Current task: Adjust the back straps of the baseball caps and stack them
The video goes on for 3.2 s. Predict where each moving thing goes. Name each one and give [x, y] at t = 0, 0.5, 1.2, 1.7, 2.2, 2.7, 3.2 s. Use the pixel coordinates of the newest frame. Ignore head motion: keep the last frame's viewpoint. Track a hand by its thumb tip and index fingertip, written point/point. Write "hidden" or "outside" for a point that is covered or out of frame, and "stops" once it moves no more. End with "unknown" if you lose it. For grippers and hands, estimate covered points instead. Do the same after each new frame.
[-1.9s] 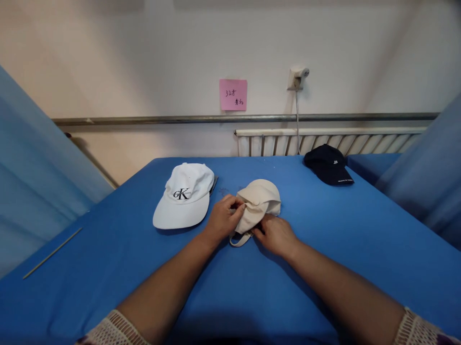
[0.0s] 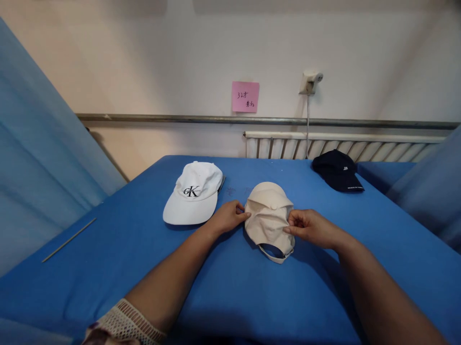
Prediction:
beige baseball cap: [269, 218] [268, 217] [270, 217] [268, 219] [267, 223] [252, 211] [255, 221]
left hand: [251, 215]/[245, 213] [245, 206]/[239, 206] [253, 210]/[251, 209] [254, 209]/[254, 213] [251, 206]/[252, 210] [233, 195]/[234, 197] [231, 192]/[234, 194]
right hand: [284, 230]/[294, 231] [288, 231]/[299, 232] [283, 224]/[294, 228] [280, 231]/[290, 234] [298, 197]/[299, 210] [285, 199]/[288, 194] [290, 200]/[292, 204]

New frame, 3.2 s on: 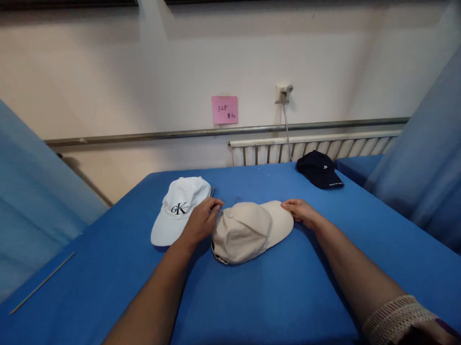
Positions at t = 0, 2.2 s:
beige baseball cap: [249, 231] [376, 217]
left hand: [220, 206]/[224, 207] [235, 225]/[237, 226]
right hand: [280, 206]/[282, 209] [362, 250]/[371, 242]

